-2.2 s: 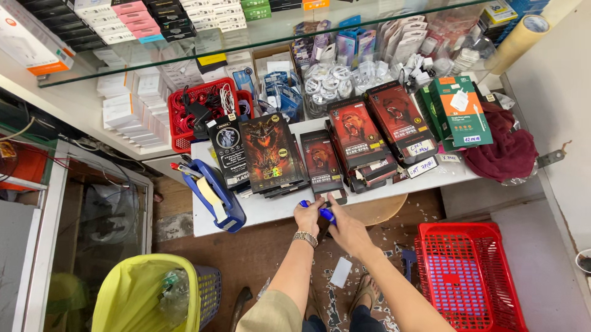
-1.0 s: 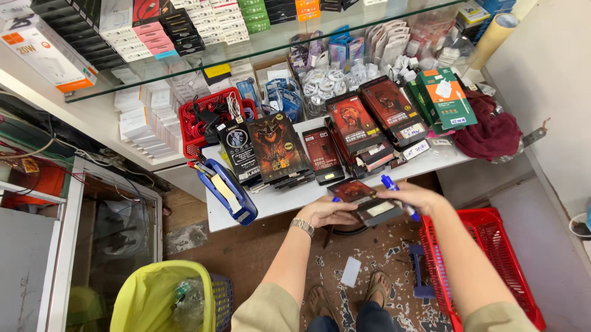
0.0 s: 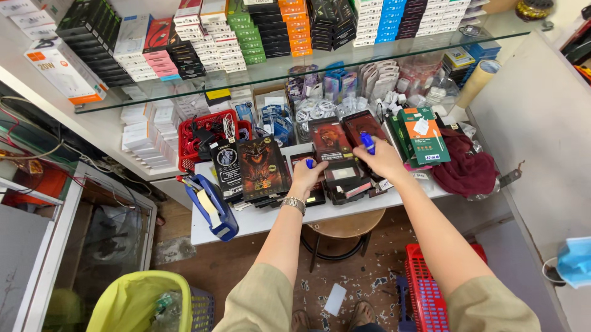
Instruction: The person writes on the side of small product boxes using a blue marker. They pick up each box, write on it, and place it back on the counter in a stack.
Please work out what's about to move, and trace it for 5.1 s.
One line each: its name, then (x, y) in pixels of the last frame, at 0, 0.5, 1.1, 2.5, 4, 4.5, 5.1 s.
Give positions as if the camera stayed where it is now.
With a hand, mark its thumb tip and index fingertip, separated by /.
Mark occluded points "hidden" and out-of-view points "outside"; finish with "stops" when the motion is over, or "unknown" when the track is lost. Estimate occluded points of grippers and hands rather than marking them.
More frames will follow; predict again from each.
blue marker: (368, 143) (386, 150) (385, 156) (390, 158) (358, 167) stops
blue marker cap: (310, 163) (306, 176) (309, 178) stops
red and black lion box: (334, 154) (332, 138) (330, 139) stops
left hand: (327, 162)/(315, 168) (323, 166)/(323, 174) (329, 173)/(317, 179) stops
right hand: (356, 152)/(363, 151) (386, 145)/(377, 147) (368, 153)/(367, 155) (368, 151)/(372, 153) (339, 165)/(343, 163) (340, 164)/(345, 163) (344, 164)/(348, 163)

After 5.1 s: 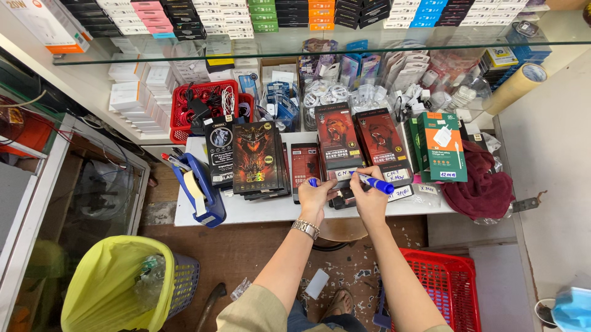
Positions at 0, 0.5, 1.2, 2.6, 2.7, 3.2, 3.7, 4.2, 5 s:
blue marker: (373, 182) (380, 187) (374, 185) (381, 185) (382, 185) (407, 177) (386, 163) (431, 162) (430, 161)
blue marker cap: (313, 182) (314, 181) (313, 182) (313, 182) (313, 182) (311, 181) (315, 155) (320, 153) (313, 150)
red and black lion box: (339, 141) (340, 142) (338, 142) (338, 142) (338, 142) (337, 142) (342, 141) (384, 141) (388, 144)
left hand: (335, 180)/(321, 184) (335, 180)/(322, 183) (335, 180)/(321, 183) (335, 180)/(321, 184) (335, 181)/(322, 184) (331, 178)/(320, 185) (329, 156)/(322, 155) (335, 151)/(328, 155) (335, 145)/(333, 146)
right hand: (353, 175)/(358, 174) (358, 178)/(362, 177) (355, 178)/(358, 177) (359, 177)/(364, 176) (360, 176)/(365, 175) (388, 165)/(391, 159) (371, 156)/(376, 148) (420, 155)/(427, 145) (414, 153)/(417, 144)

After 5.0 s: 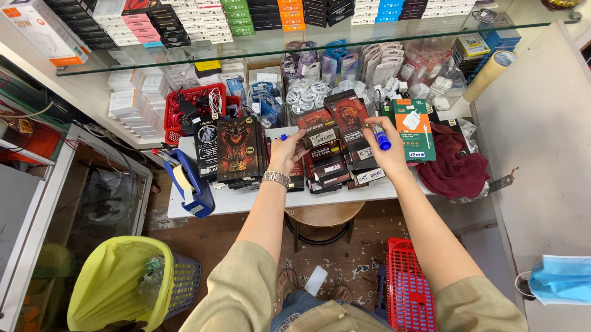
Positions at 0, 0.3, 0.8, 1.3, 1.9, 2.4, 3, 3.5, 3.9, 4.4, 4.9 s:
blue marker: (380, 136) (381, 138) (366, 136) (361, 137) (339, 139) (287, 148) (327, 131) (358, 111) (358, 108) (349, 115) (352, 125)
blue marker cap: (284, 137) (279, 138) (273, 143) (301, 150) (271, 152) (237, 151) (278, 140) (310, 127) (327, 131) (333, 137) (339, 144)
red and black lion box: (319, 128) (309, 127) (299, 127) (316, 135) stops
left hand: (303, 132)/(302, 133) (300, 132)/(290, 138) (290, 138)/(281, 146) (314, 154)/(304, 154) (282, 152)/(274, 156) (249, 148)/(243, 154) (293, 139)/(283, 143) (317, 129)/(315, 127) (332, 135)/(330, 132) (341, 139)/(332, 143) (343, 148)/(332, 151)
right hand: (365, 130)/(368, 122) (366, 132)/(368, 124) (351, 131)/(351, 123) (344, 132)/(347, 124) (322, 130)/(322, 124) (272, 143)/(272, 138) (318, 125)/(320, 113) (342, 109)/(338, 113) (342, 111)/(345, 116) (369, 95)/(359, 92) (355, 109)/(354, 108)

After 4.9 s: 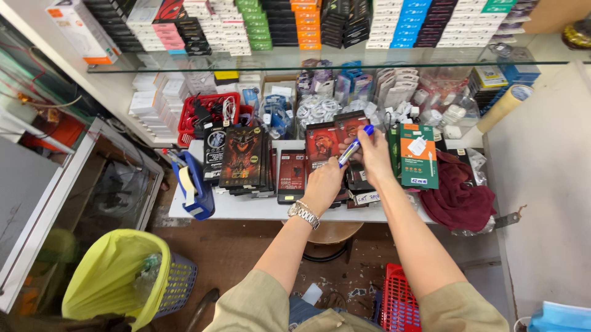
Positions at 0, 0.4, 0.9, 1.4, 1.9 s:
blue marker: (356, 145) (351, 147) (281, 174) (279, 172) (280, 164)
blue marker cap: (342, 161) (330, 162) hidden hidden hidden
left hand: (345, 166)/(334, 168) (332, 166)/(324, 163) (267, 164)/(265, 162) (270, 161)/(271, 161) (282, 160)/(284, 161)
right hand: (361, 129)/(360, 128) (356, 137)/(359, 139) (285, 177)/(284, 169) (281, 177)/(287, 169) (287, 173)/(288, 168)

